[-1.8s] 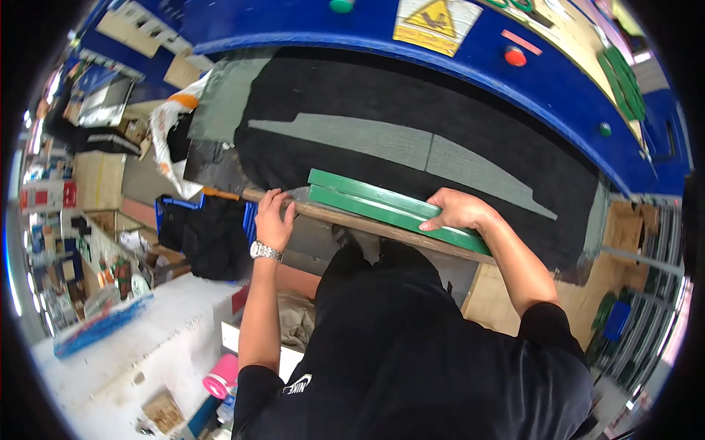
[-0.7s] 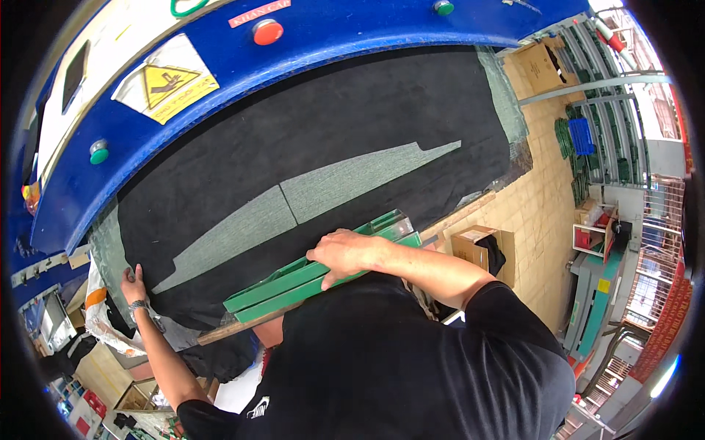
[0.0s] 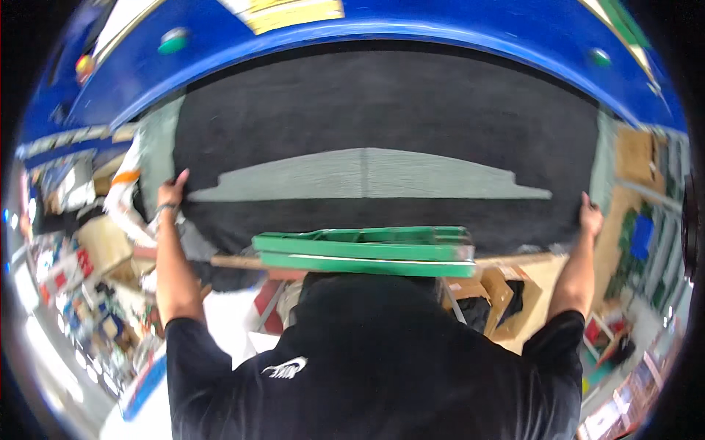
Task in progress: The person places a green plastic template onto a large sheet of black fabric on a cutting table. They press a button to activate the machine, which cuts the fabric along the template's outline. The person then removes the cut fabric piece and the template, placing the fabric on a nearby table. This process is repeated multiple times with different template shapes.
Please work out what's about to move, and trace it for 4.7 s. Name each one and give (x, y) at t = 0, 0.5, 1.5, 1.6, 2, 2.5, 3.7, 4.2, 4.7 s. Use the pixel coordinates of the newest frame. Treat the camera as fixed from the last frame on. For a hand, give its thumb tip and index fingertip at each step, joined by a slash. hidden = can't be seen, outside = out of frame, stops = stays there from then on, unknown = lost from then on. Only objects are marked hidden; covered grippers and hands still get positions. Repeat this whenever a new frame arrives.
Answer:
green ladder-shaped cutting die: (363, 242) (363, 242) (363, 242) (367, 245) (362, 244) (338, 244) (291, 154) (284, 153) (281, 155)
large black fabric sheet: (380, 115) (367, 124) (385, 125) (387, 122) (389, 120) (409, 98) stops
left hand: (188, 172)/(178, 187) (186, 183)/(178, 200) (370, 200)/(355, 191) (379, 208)/(370, 203) (358, 220)/(358, 209) (199, 205)/(198, 199) (212, 180)/(201, 174) (206, 180)/(196, 176) (206, 182)/(196, 177)
right hand: (582, 190)/(590, 204) (592, 195)/(595, 207) (435, 211)/(440, 196) (405, 247)/(411, 236) (401, 254)/(411, 245) (423, 250)/(435, 238) (383, 176)/(389, 141) stops

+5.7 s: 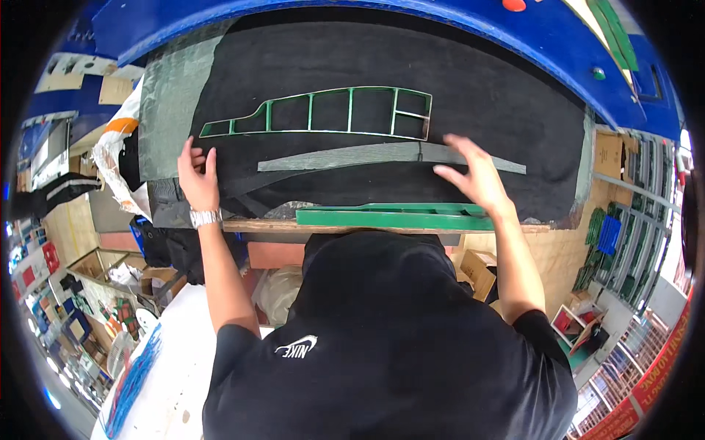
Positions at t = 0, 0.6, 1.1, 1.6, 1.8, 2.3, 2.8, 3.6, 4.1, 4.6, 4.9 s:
green ladder-shaped cutting die: (394, 218) (413, 217) (430, 203) (455, 179) (446, 160) (435, 135) (462, 143) (582, 171) (529, 203) (523, 152) (516, 153)
large black fabric sheet: (408, 93) (408, 93) (408, 93) (408, 93) (408, 93) (446, 120) (461, 135) (525, 137) stops
left hand: (216, 147)/(201, 135) (408, 223)/(403, 212) (387, 212)/(379, 208) (395, 194)/(388, 191) (394, 186)/(386, 185) (441, 211)/(434, 212) (484, 214)/(479, 215) (578, 201)/(572, 198) (558, 199)/(555, 188) (488, 152)/(477, 125) (468, 147)/(462, 126)
right hand: (436, 166)/(446, 133) (440, 229)/(447, 209) (483, 220)/(510, 210) (524, 228)/(529, 227) (549, 228)/(550, 234) (556, 214)/(554, 212) (551, 223)/(560, 220) (585, 196)/(616, 197) (558, 214)/(573, 192) (554, 184)/(561, 151) (553, 186)/(569, 158)

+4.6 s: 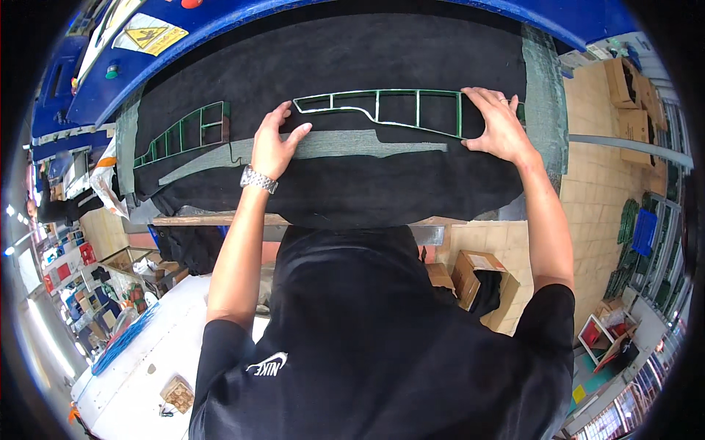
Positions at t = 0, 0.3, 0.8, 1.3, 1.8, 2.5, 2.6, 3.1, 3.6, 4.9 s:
green ladder-shaped cutting die: (182, 134) (182, 134) (182, 134) (182, 134) (182, 134) (182, 134) (182, 134) (182, 134) (177, 142) (225, 15)
green ladder-shaped cutting die: (408, 110) (404, 116) (410, 118) (413, 118) (417, 120) (413, 122) (420, 123) (424, 119) (431, 118) (422, 118)
left hand: (308, 126)/(289, 103) (307, 128)/(292, 108) (307, 129)/(295, 113) (314, 126)/(299, 110) (314, 128)/(301, 112) (313, 128)/(301, 113) (316, 129)/(303, 113) (316, 128)/(302, 113) (204, 152)/(196, 104) unknown
right hand: (473, 143)/(467, 90) (473, 147)/(483, 96) (503, 151)/(517, 133) (509, 151)/(520, 133) (509, 152)/(521, 134) (510, 154)/(520, 137) (512, 154)/(522, 137) (513, 151)/(523, 135) (513, 154)/(528, 132) (429, 129)/(479, 76)

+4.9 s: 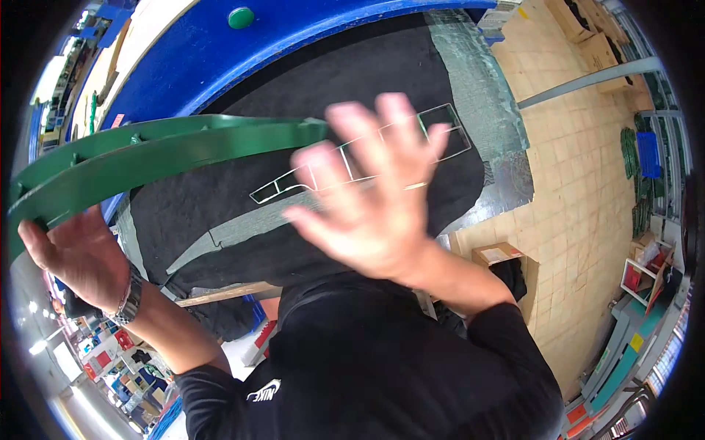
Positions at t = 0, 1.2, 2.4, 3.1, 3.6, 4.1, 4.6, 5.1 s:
green ladder-shaped cutting die: (149, 154) (324, 126) (340, 125) (314, 122) stops
gray-green sliding cutting board with wooden edge: (308, 192) (308, 192) (308, 192) (308, 192) (284, 130) (279, 121) (265, 114) (270, 119)
left hand: (32, 220)/(49, 169) (252, 184)/(255, 176) (253, 192)/(256, 187) (259, 215)/(249, 206) (276, 212)/(266, 200) (256, 164)/(243, 153) (259, 158)/(247, 146) (258, 172)/(247, 159)
right hand: (312, 202)/(314, 147) (364, 133)/(338, 98) (449, 86)/(445, 74) (464, 79)/(466, 63) (262, 77)/(270, 66) (283, 72)/(298, 74) (344, 125)/(339, 102) (343, 135)/(342, 115)

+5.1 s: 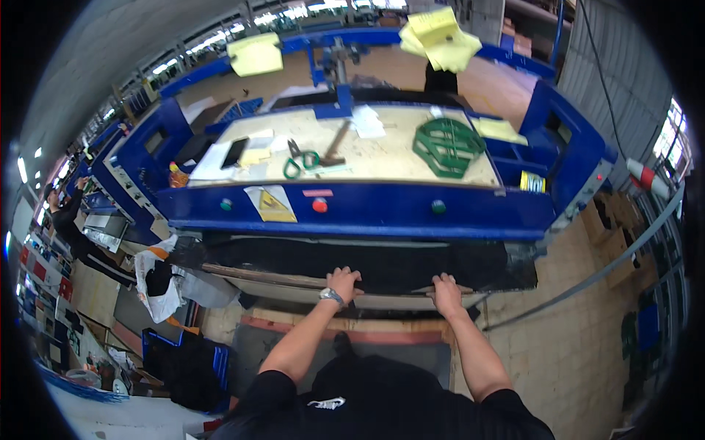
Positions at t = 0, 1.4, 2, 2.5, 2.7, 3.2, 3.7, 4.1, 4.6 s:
green ladder-shaped cutting die: hidden (426, 290) (415, 304) stops
long tapered black fabric piece: hidden (406, 314) (261, 316) (254, 308) (263, 313) (280, 322) (278, 304) stops
gray-green sliding cutting board with wooden edge: (355, 264) (335, 323) stops
left hand: (359, 294)/(357, 280) (368, 321)/(363, 319) (245, 295)/(261, 308) (264, 317)/(277, 320) (272, 351)/(279, 341) (271, 386)/(275, 386) (320, 298)/(324, 298) (356, 273)/(363, 271) (372, 281)/(365, 275)
right hand: (429, 295)/(434, 282) (449, 311)/(453, 307) (421, 316)/(425, 308) (275, 289)/(277, 285) (290, 259)/(292, 265) (300, 259)/(305, 259) (417, 273)/(422, 262) (403, 272)/(405, 269) (411, 258)/(411, 255)

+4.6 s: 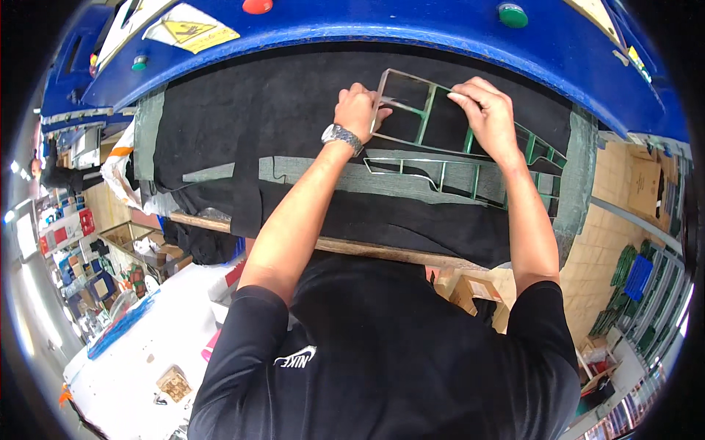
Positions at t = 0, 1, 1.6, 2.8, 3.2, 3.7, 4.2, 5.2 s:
green ladder-shaped cutting die: (463, 123) (453, 93) (453, 93) (453, 93) (453, 93) hidden hidden hidden
long tapered black fabric piece: (247, 170) (247, 170) (247, 170) (247, 170) (246, 161) (169, 215) (180, 223) (242, 326)
long tapered black fabric piece: (441, 130) (198, 267) (240, 215) (286, 159) (258, 147) (182, 192) (178, 221) (241, 322)
left hand: (387, 113)/(376, 103) (184, 264)/(181, 255) (215, 262)/(216, 258) (258, 237)/(259, 233) (239, 189)/(231, 174) (219, 183)/(224, 156) (236, 208)/(247, 200) (292, 331)/(294, 325)
right hand: (456, 96)/(456, 90) (216, 269)/(198, 241) (280, 122)/(290, 120) (285, 77)/(288, 67) (250, 76)/(249, 69) (126, 204)/(119, 203) (107, 256)/(98, 258) (158, 313)/(157, 309)

